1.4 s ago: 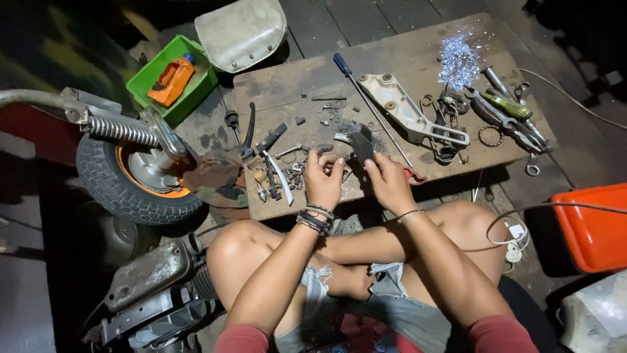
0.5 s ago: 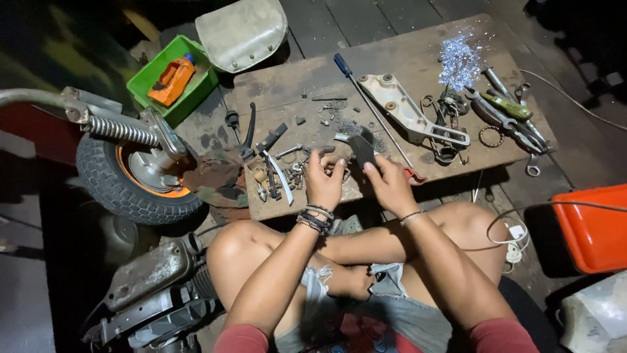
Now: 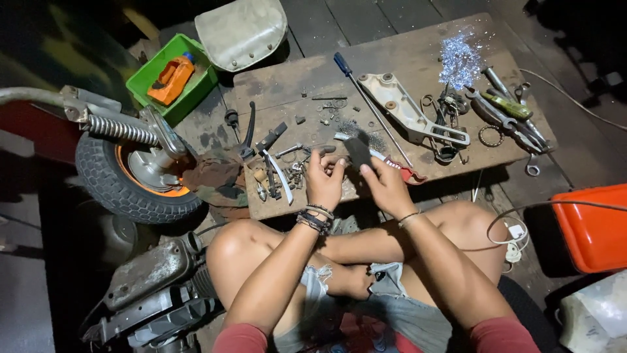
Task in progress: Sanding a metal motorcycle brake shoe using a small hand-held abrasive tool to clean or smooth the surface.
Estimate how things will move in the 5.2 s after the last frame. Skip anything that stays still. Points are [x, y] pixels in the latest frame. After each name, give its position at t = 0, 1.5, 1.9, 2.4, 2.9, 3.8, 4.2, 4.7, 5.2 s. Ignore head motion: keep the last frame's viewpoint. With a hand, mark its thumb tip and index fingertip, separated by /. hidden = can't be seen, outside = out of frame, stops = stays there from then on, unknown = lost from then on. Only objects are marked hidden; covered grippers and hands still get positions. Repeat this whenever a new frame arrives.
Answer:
small metal pin: [326, 150] [330, 153] [329, 152] [330, 153] [328, 152] [331, 153] [331, 153] [332, 154] [337, 163]
left hand: [340, 162]/[334, 152] [344, 166]/[339, 155] [342, 164]/[338, 154] [340, 164]/[336, 152] [341, 162]/[335, 152] [343, 165]/[337, 153] [343, 164]/[338, 155] [345, 165]/[338, 156] [347, 166]/[343, 161]
right hand: [367, 170]/[361, 171] [370, 171]/[363, 171] [369, 170]/[368, 177] [362, 173]/[362, 181] [368, 168]/[373, 176] [364, 174]/[359, 176] [361, 175]/[360, 179] [362, 174]/[360, 180] [363, 175]/[363, 184]

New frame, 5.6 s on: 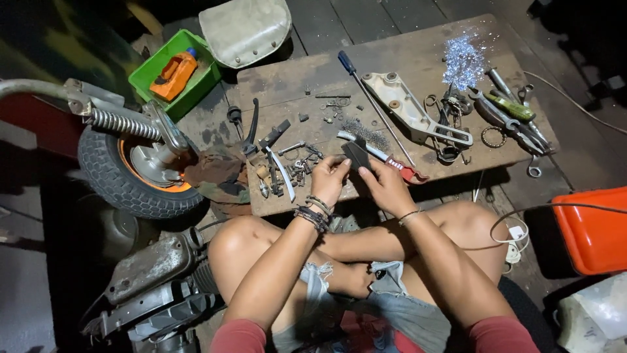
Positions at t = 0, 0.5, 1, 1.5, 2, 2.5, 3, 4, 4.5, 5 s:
dark folded sandpaper: [356, 155] [363, 148] [359, 152] [362, 145] [358, 149] [366, 141] [358, 154] [365, 149] [357, 155] [364, 150]
small metal pin: [338, 159] [338, 157] [338, 158] [340, 159] [329, 149] [329, 149] [328, 150] [323, 145] [326, 148] [328, 150]
left hand: [347, 162]/[346, 158] [347, 161]/[345, 155] [348, 161]/[347, 159] [350, 163]/[349, 163] [338, 152]/[336, 146] [340, 152]/[337, 150] [337, 151]/[336, 148] [332, 148]/[330, 143] [335, 150]/[334, 146] [336, 152]/[334, 149]
right hand: [362, 170]/[362, 179] [369, 164]/[371, 173] [367, 168]/[360, 170] [370, 161]/[366, 164] [371, 164]/[375, 143] [375, 159]/[380, 150] [366, 170]/[368, 159] [376, 165]/[373, 157] [366, 172]/[365, 170] [373, 167]/[374, 163]

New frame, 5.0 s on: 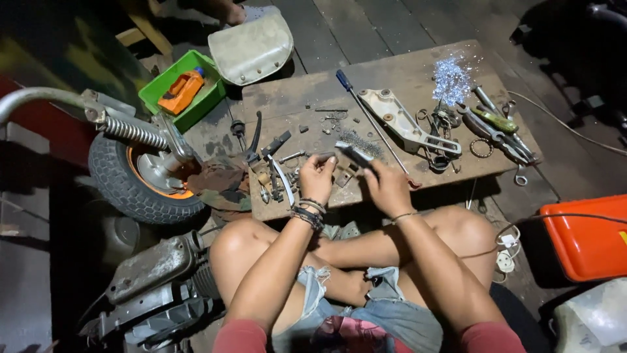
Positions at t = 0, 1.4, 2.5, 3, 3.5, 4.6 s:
dark folded sandpaper: [359, 157] [359, 170] [353, 165] [352, 158] [364, 129] [376, 131]
small metal pin: [325, 157] [318, 158] [318, 159] [313, 157] [310, 143] hidden
left hand: [333, 159]/[331, 157] [327, 156]/[326, 155] [326, 159]/[323, 156] [319, 160]/[318, 156] [319, 148]/[314, 142] [328, 172]/[325, 166]
right hand: [367, 172]/[368, 169] [373, 188]/[377, 183] [364, 180]/[361, 170] [368, 172]/[368, 163] [378, 144]/[377, 137] [381, 146]/[379, 145]

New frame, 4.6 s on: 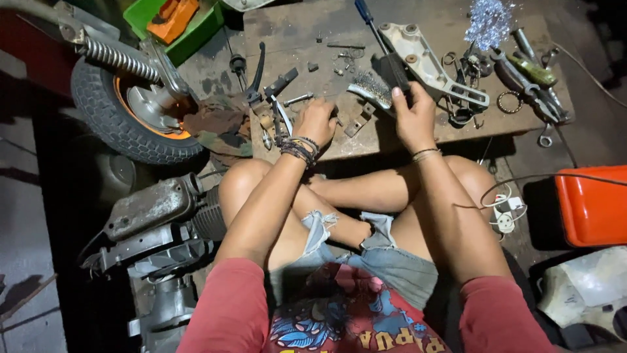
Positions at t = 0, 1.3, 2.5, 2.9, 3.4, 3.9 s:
dark folded sandpaper: [394, 73] [401, 65] [374, 83] [356, 99] [362, 91] [368, 88]
small metal pin: hidden hidden [329, 75] [324, 90] [330, 96] [329, 95]
left hand: [334, 119]/[331, 112] [328, 70]/[331, 62] [332, 78]/[328, 77] [326, 93]/[325, 90] [336, 102]/[336, 98] [331, 101]/[335, 97]
right hand: [397, 91]/[396, 89] [400, 91]/[410, 76] [383, 103]/[384, 92] [367, 118]/[364, 102] [376, 113]/[373, 101] [379, 109]/[380, 101]

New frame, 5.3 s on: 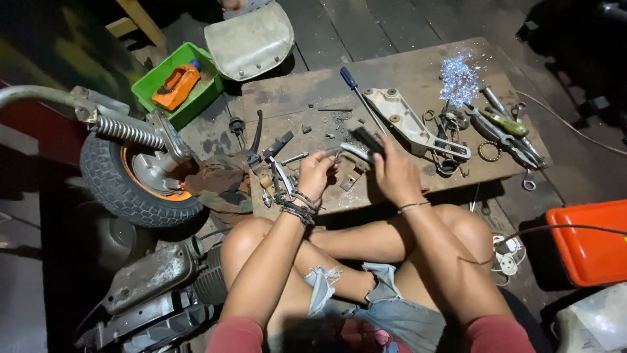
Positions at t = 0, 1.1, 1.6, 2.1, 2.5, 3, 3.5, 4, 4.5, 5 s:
dark folded sandpaper: [367, 140] [358, 144] [363, 142] [355, 154] [364, 142] [346, 157] [348, 156] [352, 148] [359, 138] [354, 151]
right hand: [376, 156]/[378, 132] [370, 158]/[367, 145] [375, 157]/[379, 155] [368, 166]/[366, 154] [378, 159]/[378, 147] [363, 171]/[357, 158] [363, 169]/[359, 155] [366, 163]/[364, 149] [374, 155]/[371, 141] [368, 164]/[365, 147]

